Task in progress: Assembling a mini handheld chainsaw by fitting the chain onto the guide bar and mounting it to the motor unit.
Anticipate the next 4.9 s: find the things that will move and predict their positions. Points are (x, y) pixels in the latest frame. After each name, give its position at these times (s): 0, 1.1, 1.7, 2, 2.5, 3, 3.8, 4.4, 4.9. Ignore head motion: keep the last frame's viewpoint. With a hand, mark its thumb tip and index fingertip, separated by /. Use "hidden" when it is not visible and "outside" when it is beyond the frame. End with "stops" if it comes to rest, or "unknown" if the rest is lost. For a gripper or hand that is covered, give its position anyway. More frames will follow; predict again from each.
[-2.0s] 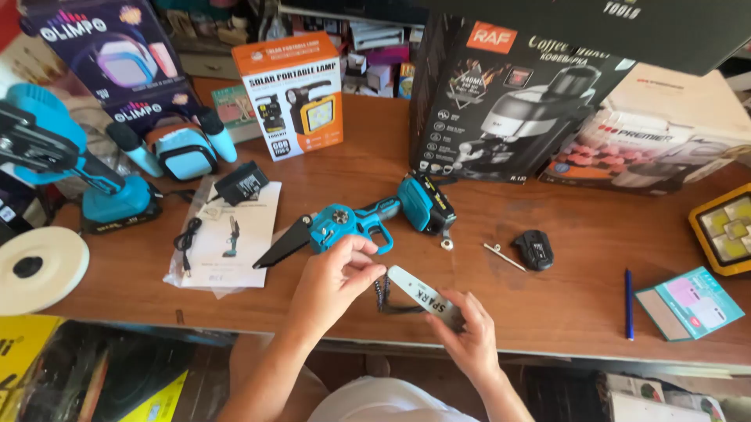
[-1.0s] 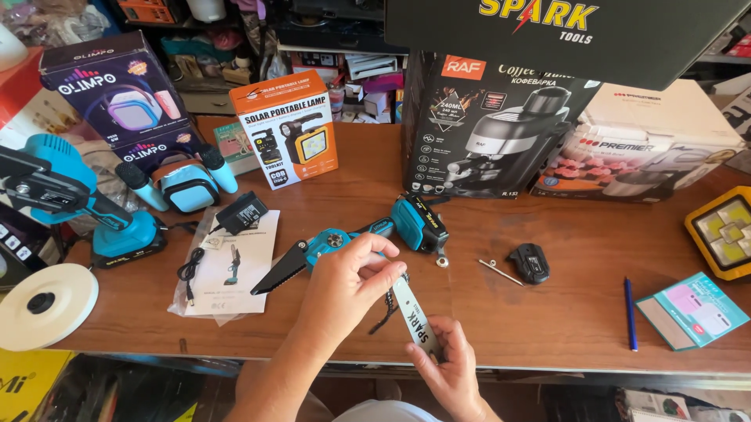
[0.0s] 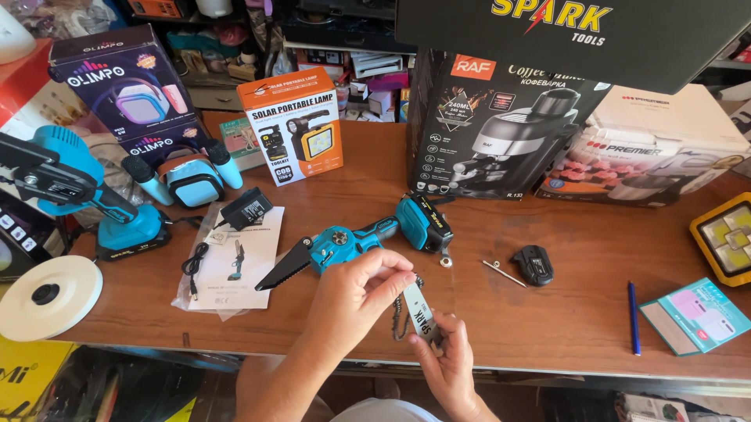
silver SPARK guide bar: (420, 313) (419, 305) (419, 301) (418, 301) (421, 297) (420, 298) (417, 303) (405, 314) (405, 331)
dark saw chain loop: (398, 315) (400, 307) (406, 302) (404, 303) (410, 298) (409, 295) (404, 287) (397, 292) (413, 304)
left hand: (411, 276)/(410, 274) (399, 284)/(410, 257) (402, 291)/(409, 256) (402, 291)/(407, 259) (408, 297)/(407, 263) (406, 301)/(405, 273) (407, 303)/(404, 291) (403, 305)/(395, 303) (409, 323)/(404, 314)
right hand: (413, 340)/(433, 319) (411, 334)/(429, 314) (408, 333)/(424, 315) (408, 336)/(424, 319) (409, 335)/(426, 320) (407, 334)/(425, 315) (403, 335)/(423, 316) (407, 338)/(416, 318) (435, 299)/(424, 285)

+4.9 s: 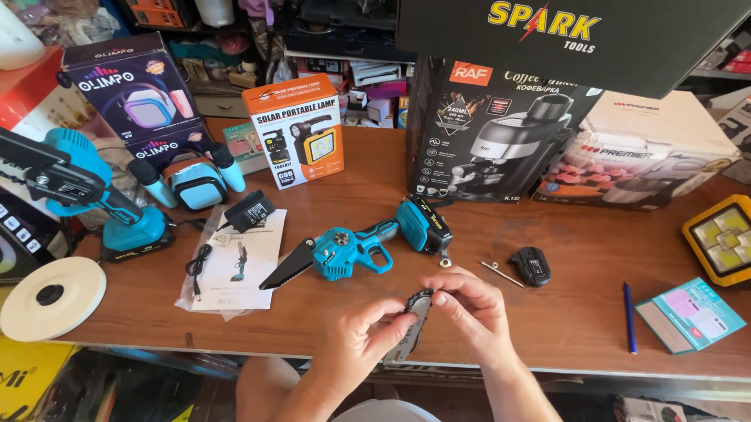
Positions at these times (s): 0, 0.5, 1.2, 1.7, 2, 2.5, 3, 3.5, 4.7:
silver SPARK guide bar: (408, 328) (414, 324) (408, 327) (404, 325) (402, 319) (397, 312) (394, 303) (395, 297) (414, 292)
left hand: (412, 320)/(407, 312) (412, 324)/(407, 317) (406, 316)/(400, 305) (401, 310)/(391, 300) (397, 304)/(388, 296) (390, 294)/(382, 284) (385, 287)/(376, 279) (382, 278)/(373, 270) (405, 291)/(400, 280)
right hand: (437, 297)/(426, 284) (440, 293)/(432, 294) (428, 308)/(434, 286) (423, 313)/(424, 281) (419, 313)/(420, 296) (416, 319)/(414, 290) (412, 324)/(414, 301) (417, 324)/(425, 298) (407, 321)/(411, 318)

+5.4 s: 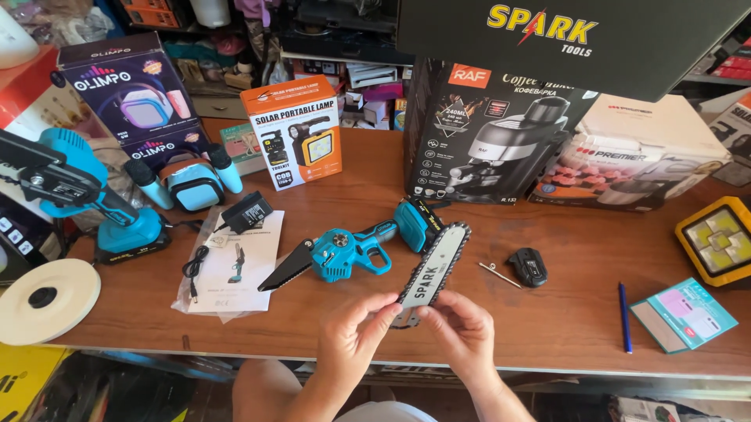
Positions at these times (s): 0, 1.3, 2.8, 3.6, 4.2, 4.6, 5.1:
silver SPARK guide bar: (431, 273) (446, 254) (385, 230) (397, 246) (398, 250) (440, 291) (438, 310)
dark saw chain loop: (444, 278) (461, 259) (401, 232) (413, 248) (412, 255) (449, 302) (447, 322)
left hand: (397, 311)/(394, 297) (407, 320)/(402, 317) (382, 303)/(379, 288) (380, 302)/(383, 302) (370, 301)/(376, 302) (390, 324)/(397, 333) (383, 331)/(390, 338)
right hand: (422, 317)/(435, 299) (435, 301)/(440, 283) (417, 316)/(412, 283) (406, 316)/(408, 303) (397, 320)/(399, 306) (440, 323)/(417, 265) (473, 304)/(444, 265)

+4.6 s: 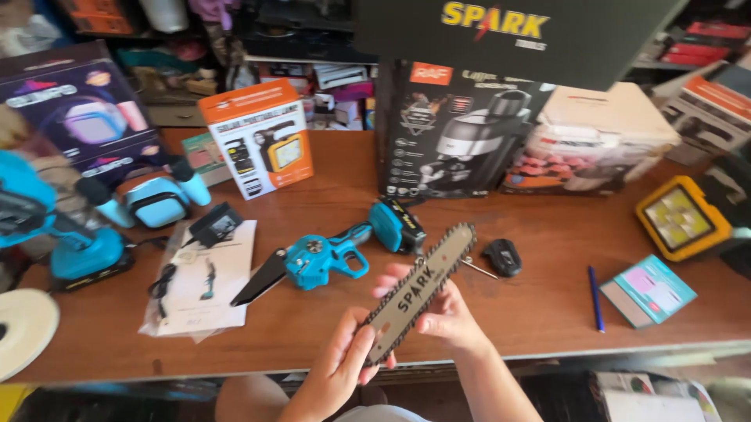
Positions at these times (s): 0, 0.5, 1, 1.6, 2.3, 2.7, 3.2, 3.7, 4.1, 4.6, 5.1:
silver SPARK guide bar: (419, 292) (418, 310) (407, 303) (407, 304) (409, 304) (405, 307) (405, 310) (406, 300) (420, 313) (426, 323) (432, 319)
dark saw chain loop: (428, 302) (427, 321) (402, 293) (401, 294) (403, 294) (400, 297) (399, 300) (398, 291) (409, 303) (416, 312) (424, 307)
left hand: (371, 330)/(379, 337) (365, 337)/(373, 342) (351, 343)/(350, 337) (353, 341)/(352, 337) (352, 340)/(352, 338) (348, 344)/(350, 338) (347, 346)/(348, 339) (353, 342)/(353, 337) (367, 343)/(373, 350) (378, 354)/(380, 363) (398, 371)/(393, 343)
right hand: (419, 325)/(394, 268) (451, 302)/(421, 265) (457, 281)/(460, 265) (455, 269)/(459, 270) (440, 279)/(438, 277) (476, 262)/(465, 260) (472, 263)/(464, 264) (422, 299)/(423, 294) (429, 336)/(411, 285) (445, 339)/(417, 293) (450, 335)/(431, 292)

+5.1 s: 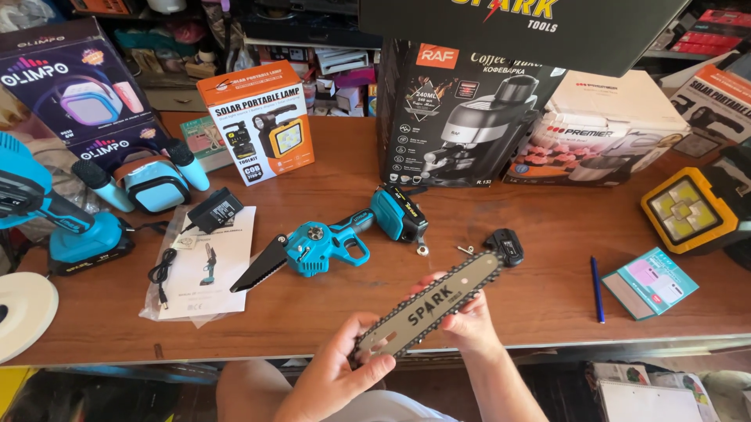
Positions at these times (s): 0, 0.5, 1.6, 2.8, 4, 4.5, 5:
silver SPARK guide bar: (428, 307) (457, 298) (411, 290) (415, 290) (409, 292) stops
dark saw chain loop: (420, 295) (448, 285) (404, 282) (411, 282) (402, 284) stops
left hand: (393, 359)/(389, 331) (400, 361)/(388, 313) (375, 328)/(364, 300) (374, 313)/(372, 288) (375, 298)/(374, 288) (405, 317)/(398, 284) (408, 313)/(401, 289)
right hand: (446, 323)/(428, 281) (479, 312)/(461, 268) (427, 292)/(424, 287) (431, 297)/(442, 291) (414, 302)/(411, 280) (411, 310)/(411, 281) (411, 308)/(411, 285)

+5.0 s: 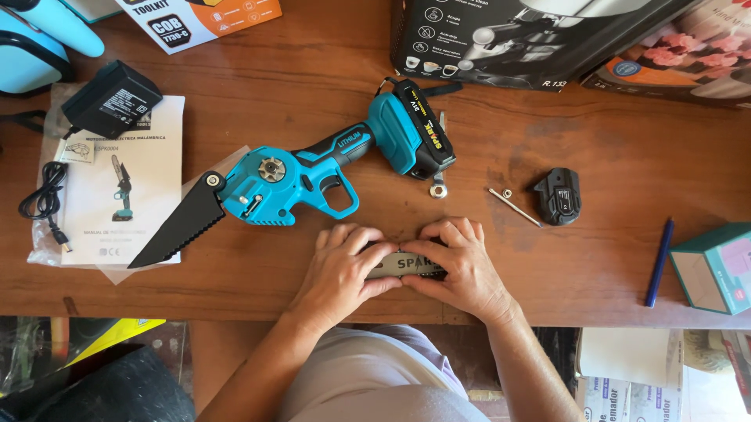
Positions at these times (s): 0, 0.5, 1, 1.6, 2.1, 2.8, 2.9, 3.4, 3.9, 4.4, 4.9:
left hand: (398, 283)/(393, 251) (377, 253)/(377, 246) (380, 240)/(374, 240) (392, 252)/(387, 234) (403, 243)/(396, 241) (401, 241)/(394, 244) (400, 241)/(394, 244) (401, 241)/(392, 246) (400, 247)/(396, 246) (389, 254)/(388, 250) (406, 288)/(382, 256)
right hand: (402, 281)/(407, 250) (420, 251)/(421, 246) (412, 247)/(416, 227) (411, 243)/(416, 236) (410, 250)/(415, 237) (412, 246)/(411, 236) (412, 246)/(411, 236) (414, 245)/(411, 237) (415, 248)/(412, 243) (424, 248)/(411, 243) (423, 252)/(414, 248)

